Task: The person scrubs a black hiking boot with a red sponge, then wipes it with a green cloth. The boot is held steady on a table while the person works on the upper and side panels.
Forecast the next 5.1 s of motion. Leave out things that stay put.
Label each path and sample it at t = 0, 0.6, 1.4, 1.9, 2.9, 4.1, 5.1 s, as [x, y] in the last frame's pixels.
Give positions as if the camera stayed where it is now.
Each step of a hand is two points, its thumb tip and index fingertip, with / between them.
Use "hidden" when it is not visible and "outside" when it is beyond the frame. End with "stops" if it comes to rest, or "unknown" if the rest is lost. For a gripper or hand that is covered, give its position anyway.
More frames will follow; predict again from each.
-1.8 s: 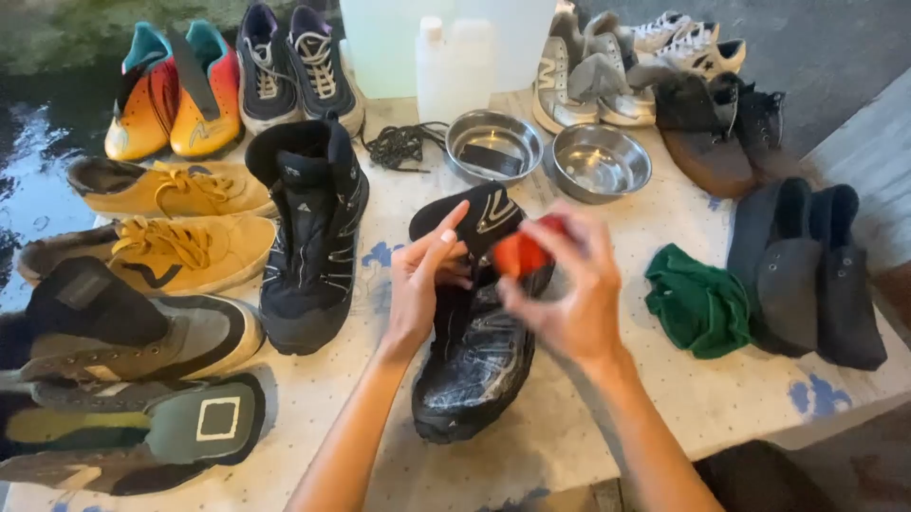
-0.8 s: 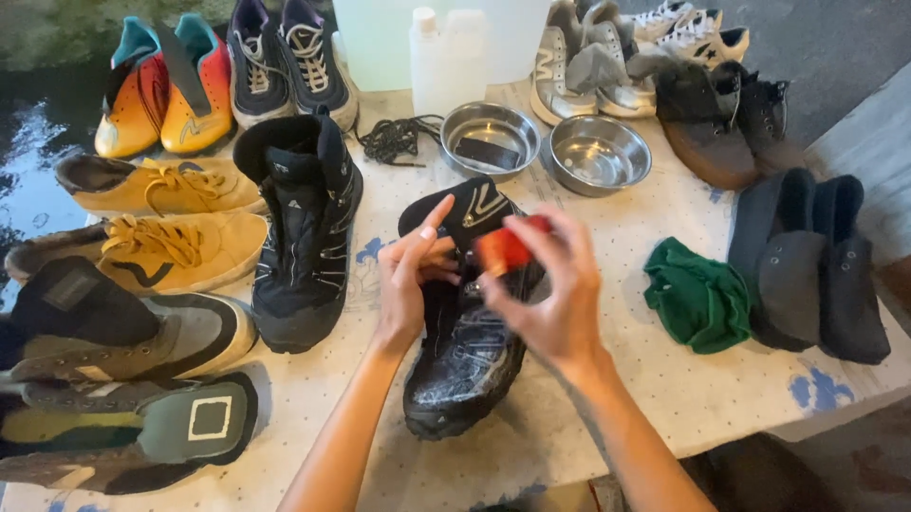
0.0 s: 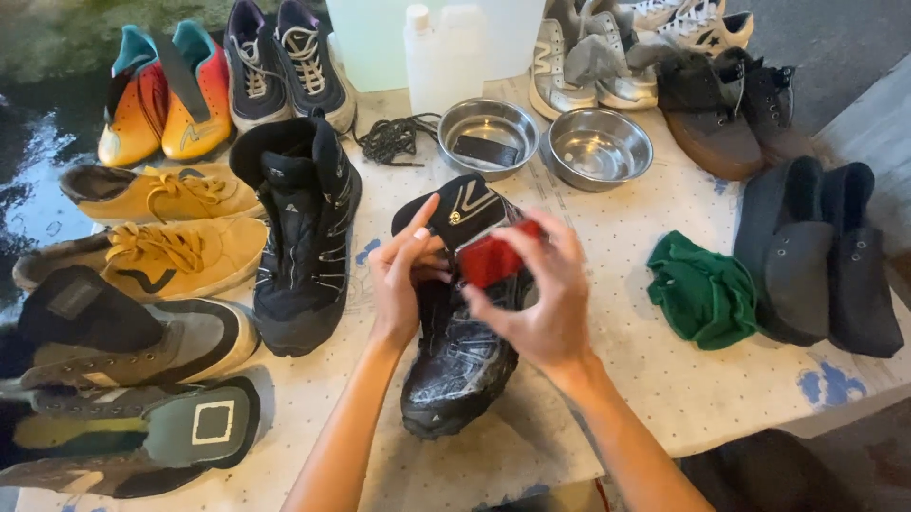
red scrubbing brush: [500, 255] [483, 280] [526, 263] [531, 259] [537, 251] [500, 236] [511, 230]
left hand: [427, 235]/[431, 200] [429, 235]/[441, 203] [445, 238]/[446, 203] [439, 235]/[441, 202] [446, 233]/[445, 202] [441, 231]/[442, 201] [455, 232]/[449, 204]
right hand: [464, 289]/[494, 234] [456, 321]/[472, 258] [489, 294]/[516, 246] [497, 290]/[521, 242] [507, 283]/[530, 233] [475, 278]/[491, 219] [486, 270]/[501, 214]

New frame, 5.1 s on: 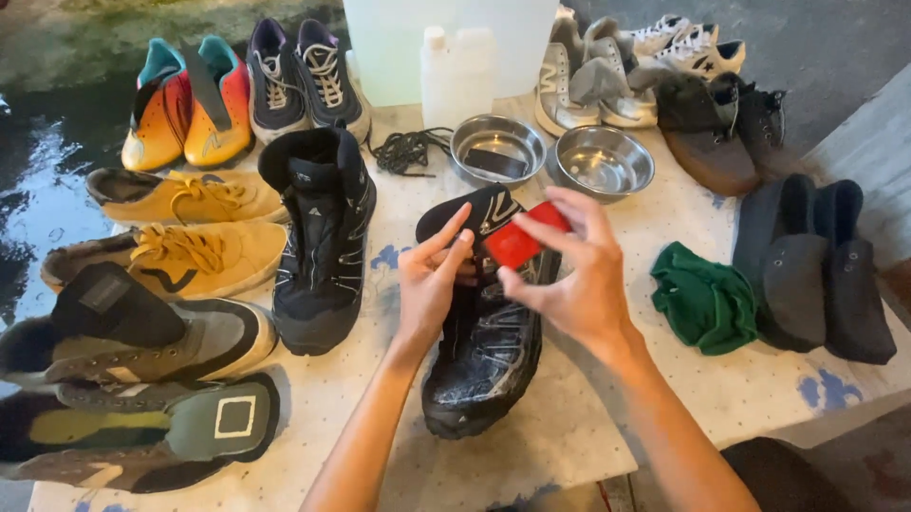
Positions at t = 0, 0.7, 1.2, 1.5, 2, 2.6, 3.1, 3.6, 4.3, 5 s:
red scrubbing brush: [525, 235] [513, 250] [526, 241] [536, 242] [536, 214] [538, 200] [574, 202] [567, 223] [576, 218] [542, 237]
left hand: [470, 238]/[463, 211] [470, 235]/[467, 209] [471, 233]/[465, 208] [459, 230]/[452, 207] [462, 234]/[453, 210] [451, 238]/[441, 214] [464, 235]/[458, 212] [462, 236]/[455, 215] [472, 245]/[466, 219] [467, 246]/[467, 218]
right hand: [501, 273]/[516, 220] [485, 291]/[503, 231] [498, 272]/[523, 221] [509, 268]/[531, 218] [524, 245]/[529, 198] [532, 229]/[529, 186] [581, 202]/[563, 175] [558, 251]/[553, 202] [569, 251]/[559, 198] [510, 273]/[537, 213]

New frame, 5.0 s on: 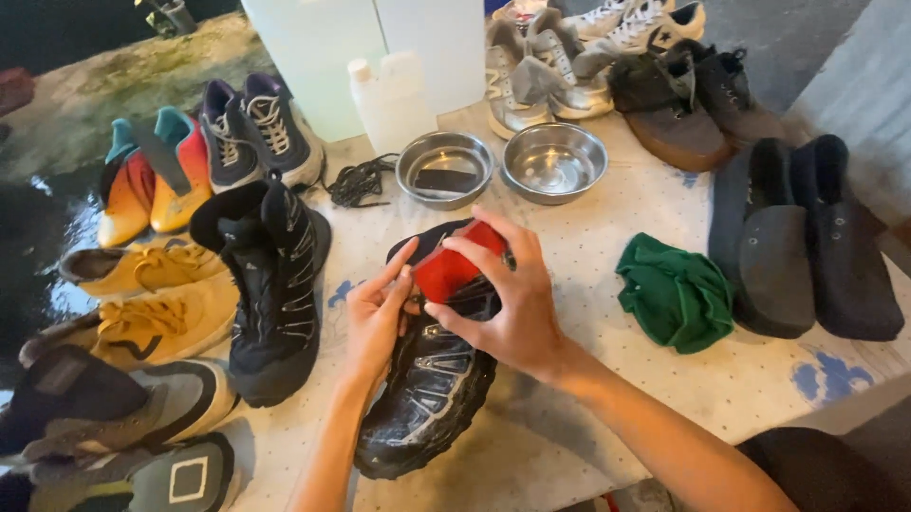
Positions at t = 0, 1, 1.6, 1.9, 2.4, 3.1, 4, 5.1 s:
red scrubbing brush: [457, 262] [455, 262] [485, 231] [476, 229] [444, 236] [435, 250] [426, 259] [446, 220]
left hand: [407, 275]/[405, 246] [412, 264]/[429, 297] [372, 264]/[427, 274] [359, 275]/[424, 263] [451, 303]/[417, 235] [447, 308]/[429, 234] [436, 311]/[420, 240] [456, 305]/[435, 254]
right hand: [431, 303]/[447, 239] [427, 307]/[451, 242] [453, 263]/[477, 207] [447, 265]/[462, 211] [422, 274]/[431, 214] [414, 295]/[414, 231] [409, 309]/[399, 248] [417, 265]/[432, 197]

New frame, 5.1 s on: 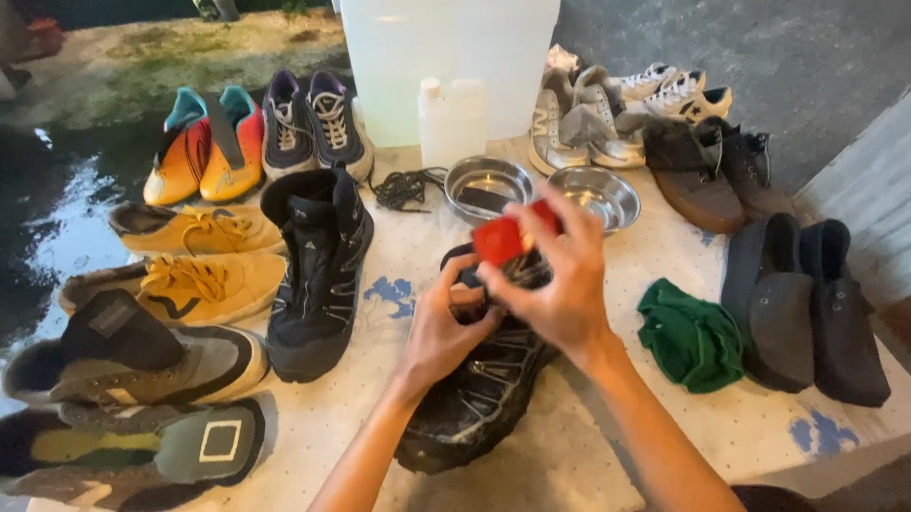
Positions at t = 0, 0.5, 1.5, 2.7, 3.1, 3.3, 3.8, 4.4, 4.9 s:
red scrubbing brush: [515, 232] [525, 226] [547, 245] [527, 262] [527, 259] [543, 251] [549, 239] stops
left hand: [504, 312]/[490, 262] [495, 311]/[486, 263] [489, 307]/[476, 263] stops
right hand: [480, 268]/[506, 209] [490, 259]/[520, 205] [519, 271]/[536, 224] [505, 294]/[519, 235] [505, 276]/[529, 227] [515, 278]/[533, 226] [538, 246]/[548, 221] [534, 259]/[540, 219] [561, 235]/[541, 216]

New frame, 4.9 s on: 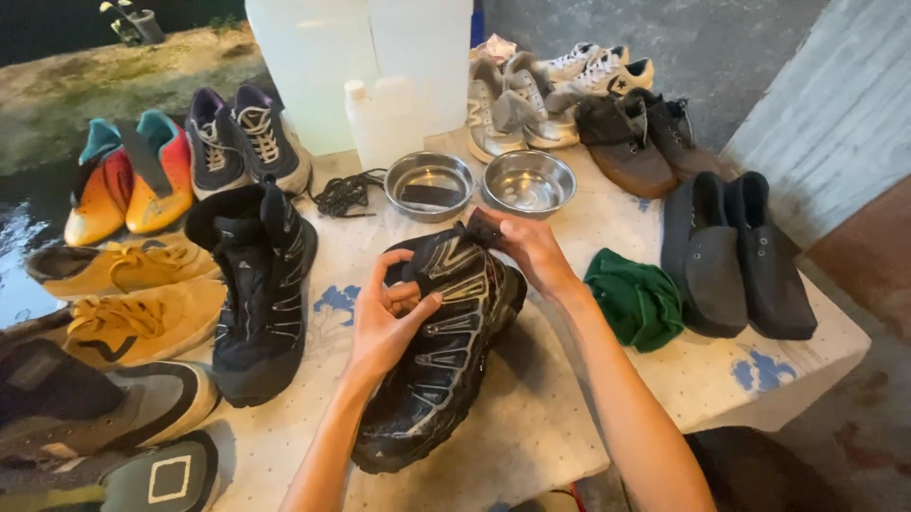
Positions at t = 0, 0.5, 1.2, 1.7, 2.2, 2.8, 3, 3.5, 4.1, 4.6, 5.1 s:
black hiking boot: [438, 346] [423, 348] [422, 348] [411, 356] [402, 360] [411, 353] [414, 353] [413, 357] [418, 348] [419, 357] [428, 346]
red scrubbing brush: [485, 229] [470, 256] [475, 262] [445, 270] [430, 274] [446, 243] [430, 263] [423, 259] [449, 232] [442, 231] [477, 254]
left hand: [436, 301]/[416, 260] [402, 284]/[399, 258] [375, 282]/[408, 249] [382, 293]/[407, 230] [377, 302]/[419, 236] [376, 293]/[416, 237] [373, 290]/[416, 232] [350, 287]/[380, 222] [350, 287]/[376, 226] [340, 296]/[372, 226] [344, 288]/[380, 231]
right hand: [494, 220]/[475, 204] [442, 283]/[468, 236] [445, 286]/[482, 250] [413, 298]/[444, 253] [405, 303]/[424, 254] [423, 277]/[429, 225] [410, 299]/[413, 245] [397, 295]/[405, 240] [415, 259]/[437, 206] [410, 261]/[431, 210] [452, 280]/[480, 234]

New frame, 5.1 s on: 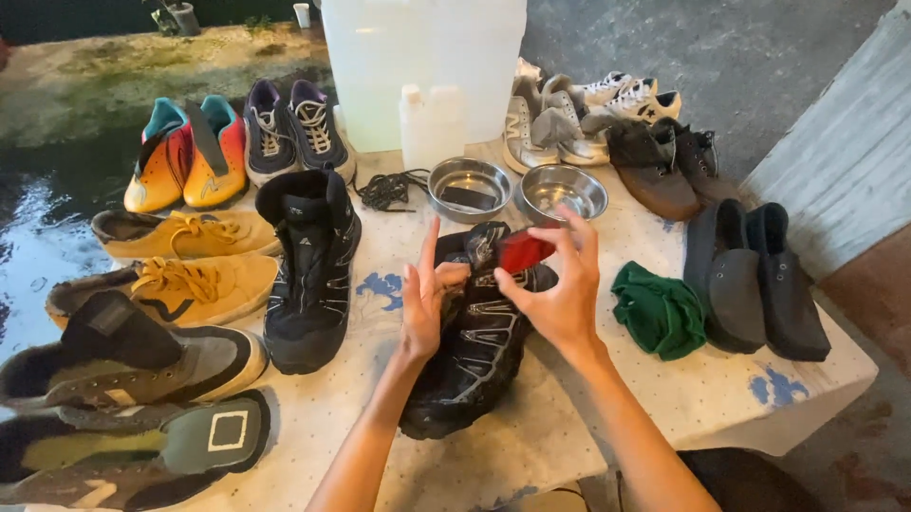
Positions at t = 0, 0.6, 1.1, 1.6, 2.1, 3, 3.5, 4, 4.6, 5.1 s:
black hiking boot: [471, 331] [474, 328] [475, 331] [477, 335] [480, 334] [484, 331] [489, 324] [490, 333] [486, 327] [480, 317]
red scrubbing brush: [525, 250] [539, 241] [529, 228] [492, 232] [486, 213] [515, 221] [524, 227] [524, 232] [528, 232] [521, 242]
left hand: [403, 269]/[432, 222] [410, 264]/[437, 220] [413, 272]/[441, 227] [414, 278]/[432, 227] [410, 274]/[431, 226] [479, 300]/[448, 225] [503, 307]/[458, 217] [493, 312]/[454, 229] [473, 302]/[444, 225] [459, 278]/[439, 208]
right hand: [499, 273]/[530, 231] [514, 258]/[540, 223] [514, 244]/[527, 211] [484, 273]/[476, 215] [480, 241]/[466, 197] [516, 207]/[502, 204] [521, 237]/[519, 210] [508, 259]/[513, 209] [519, 251]/[514, 212] [502, 275]/[511, 227]

